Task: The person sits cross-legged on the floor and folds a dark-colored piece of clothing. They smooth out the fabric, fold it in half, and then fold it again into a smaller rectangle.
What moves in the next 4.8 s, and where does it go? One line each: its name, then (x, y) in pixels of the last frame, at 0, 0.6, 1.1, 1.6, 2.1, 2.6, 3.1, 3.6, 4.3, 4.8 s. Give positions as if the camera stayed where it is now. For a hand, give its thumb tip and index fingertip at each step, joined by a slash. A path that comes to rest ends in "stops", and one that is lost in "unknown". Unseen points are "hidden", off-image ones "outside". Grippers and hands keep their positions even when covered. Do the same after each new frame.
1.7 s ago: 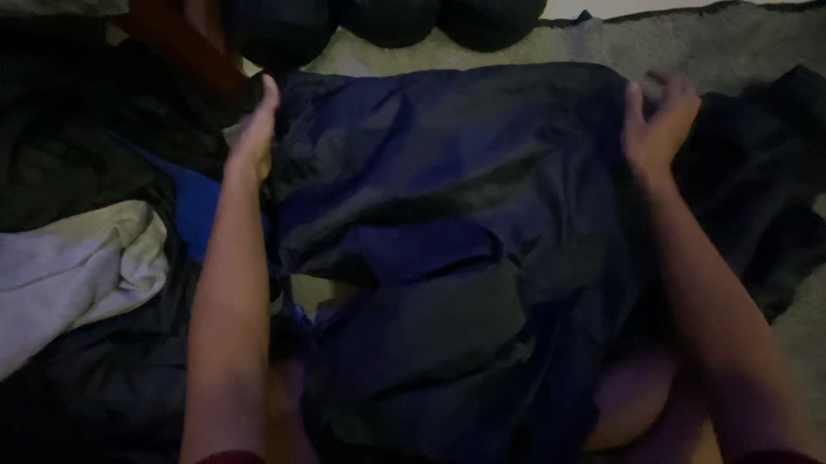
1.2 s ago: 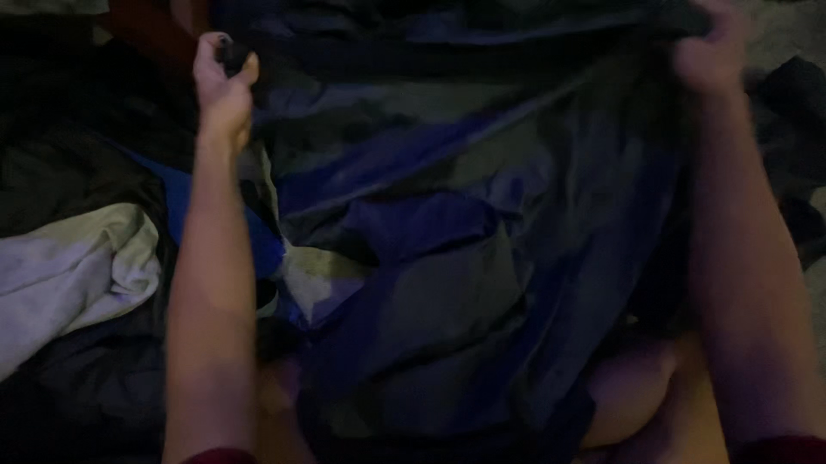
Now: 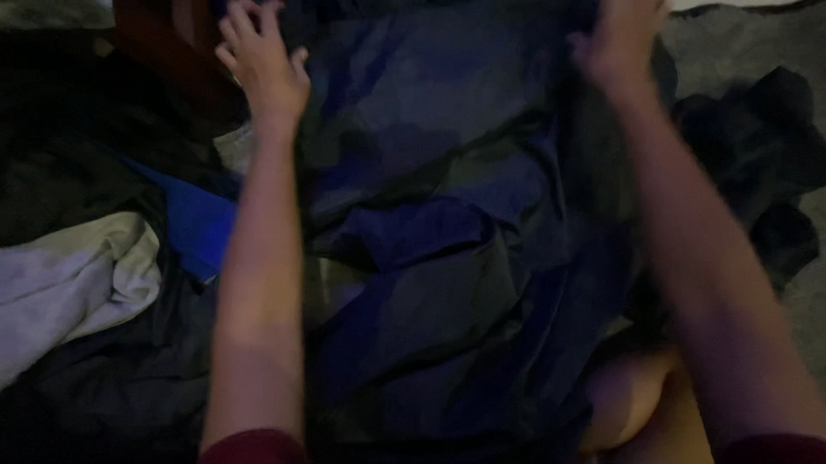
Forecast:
dark navy garment: (458, 219) (459, 235) (463, 253) (472, 268) (471, 250) (469, 244) (469, 244) (473, 249) (565, 357) (463, 298)
left hand: (306, 39)/outside (359, 178)/(351, 147) (375, 321)/(354, 318) (402, 288)/(405, 216) (410, 234)/(396, 217) (417, 247)/(380, 244) (368, 252)/(358, 261) (433, 355)/(429, 342) (316, 424)/(457, 382) outside

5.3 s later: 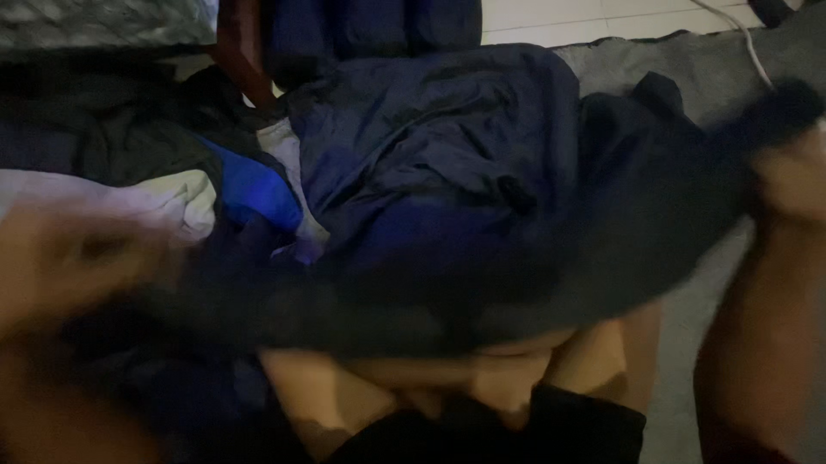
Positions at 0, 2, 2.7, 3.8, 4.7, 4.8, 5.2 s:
dark navy garment: (439, 219) (431, 162) (443, 169) (429, 172) (446, 171) (425, 157) (431, 168)
left hand: (181, 197)/(176, 176) (394, 215)/(387, 202) (307, 190)/(275, 189) (258, 189)/(277, 206) (423, 305)/(420, 300) (386, 282)/(387, 258) (331, 246)/(336, 260)
right hand: (747, 121)/(738, 113) (551, 198)/(566, 183) (660, 171)/(630, 143) (543, 224)/(539, 223) (389, 122)/(401, 97) (362, 123)/(367, 90) (443, 173)/(452, 155)

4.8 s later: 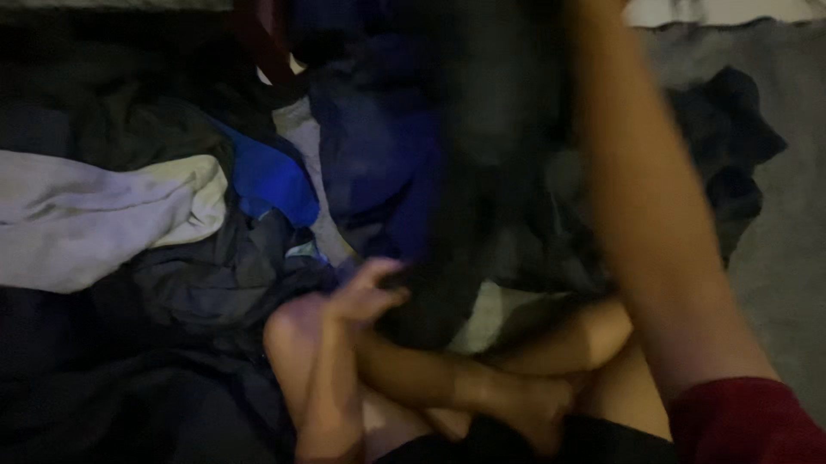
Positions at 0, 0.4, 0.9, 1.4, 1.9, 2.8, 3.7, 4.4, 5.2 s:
dark navy garment: (465, 161) (471, 174) (477, 176) (477, 189) (484, 184) (500, 240) (498, 237) (472, 240) (491, 228)
left hand: (414, 299)/(416, 271) (355, 255)/(359, 271) (246, 236)/(240, 237) (275, 251)/(274, 238) (307, 298)/(281, 255) (261, 290)/(271, 283) (390, 204)/(369, 190) (396, 197)/(361, 167) (409, 199)/(370, 163)
right hand: (395, 118)/(402, 80) (484, 181)/(495, 160) (703, 200)/(697, 183) (722, 220)/(728, 178) (689, 263)/(693, 240) (675, 273)/(676, 260) (609, 167)/(616, 162) (630, 170)/(614, 156) (644, 78)/(659, 24)

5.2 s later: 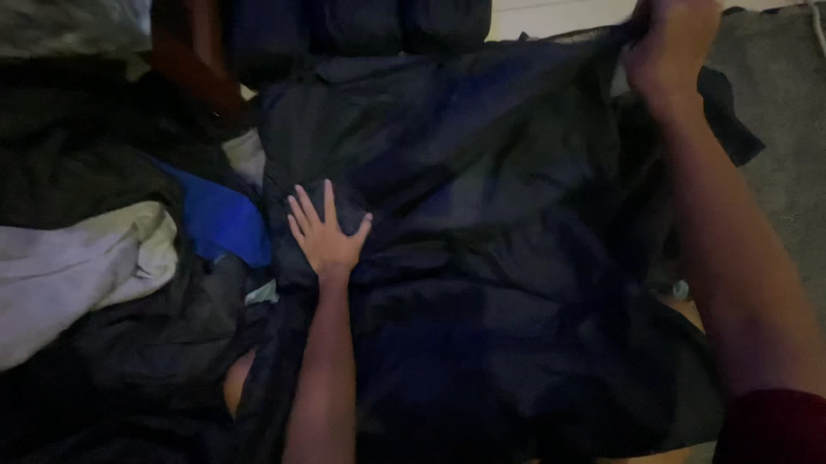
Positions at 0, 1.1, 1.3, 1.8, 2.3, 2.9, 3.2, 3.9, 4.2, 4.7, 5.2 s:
dark navy garment: (458, 245) (465, 222) (462, 222) (456, 227) (453, 239) (447, 254) (456, 251) (448, 263) (450, 261) (458, 253) (458, 248)
left hand: (372, 218)/(326, 183) (299, 82)/(290, 46) (369, 138)/(350, 105) (381, 161)/(343, 126) (393, 174)/(356, 132) (411, 226)/(381, 178) (404, 275)/(369, 216) (382, 294)/(361, 218) (391, 290)/(362, 215) (388, 142)/(349, 105) (417, 143)/(354, 88)
right hand: (607, 77)/(617, 18) (555, 43)/(581, 6) (505, 114)/(526, 65) (530, 170)/(544, 124) (492, 212)/(498, 165) (573, 270)/(597, 273) (563, 238)/(594, 214) (512, 246)/(516, 191) (538, 155)/(558, 132) (474, 120)/(502, 71) (437, 100)/(458, 54)

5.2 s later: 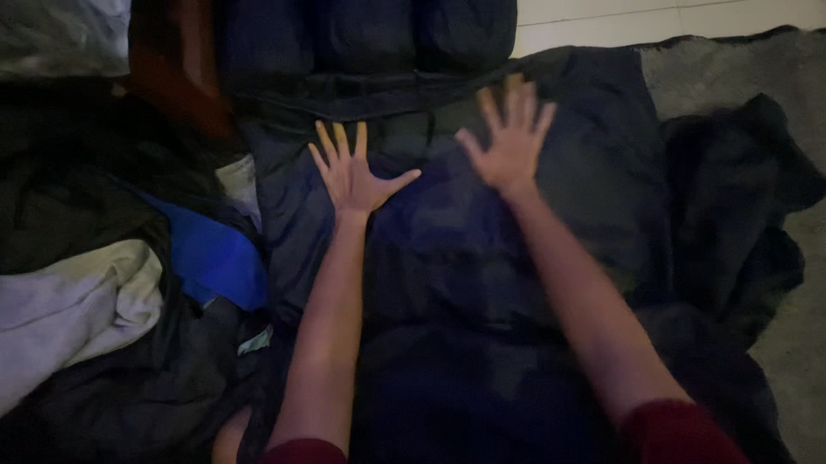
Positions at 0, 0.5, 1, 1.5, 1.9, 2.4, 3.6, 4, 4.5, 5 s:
dark navy garment: (471, 290) (466, 292) (460, 293) (470, 292) (466, 297) (469, 306) (468, 302) (471, 299) (461, 286) (474, 221)
left hand: (427, 173)/(358, 111) (429, 174)/(354, 113) (415, 214)/(380, 157) (388, 281)/(380, 233) (357, 317)/(354, 277) (367, 353)/(363, 323) outside/(469, 404) outside/(366, 382) (254, 410)/(268, 381) (223, 154)/(207, 120)
right hand: (451, 127)/(475, 76) (473, 138)/(487, 83) (462, 254)/(466, 195) (543, 279)/(540, 231) (567, 292)/(569, 248) (544, 347)/(538, 304) outside/(496, 421) (590, 452)/(586, 396) (671, 396)/(665, 378) (671, 84)/(695, 28)

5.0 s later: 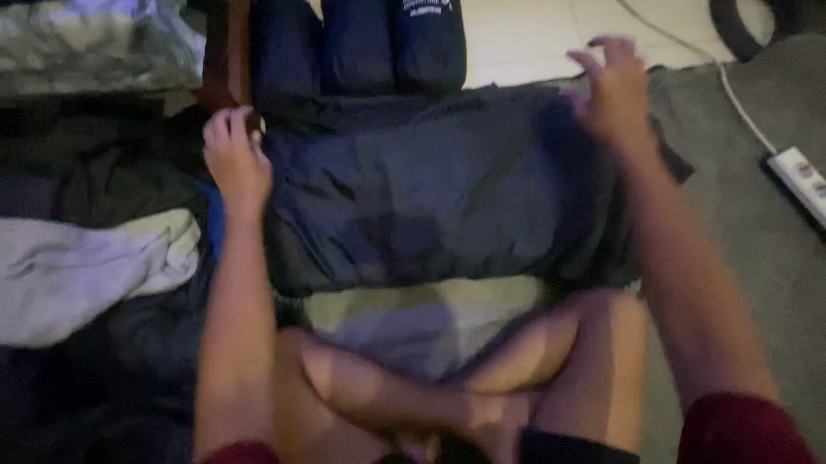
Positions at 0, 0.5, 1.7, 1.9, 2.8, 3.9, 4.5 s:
dark navy garment: (439, 193) (434, 203) (429, 190) (425, 189) (438, 229) (430, 212) (434, 207)
left hand: (266, 147)/(258, 123) (325, 212)/(291, 183) (357, 300)/(357, 253) (342, 293)/(348, 239) (316, 205)/(314, 187) (306, 239)/(296, 233) (245, 288)/(260, 277)
right hand: (560, 100)/(567, 65) (524, 203)/(562, 174) (508, 286)/(484, 227) (515, 271)/(492, 217) (538, 162)/(547, 140) (489, 240)/(494, 196) (494, 287)/(475, 244)

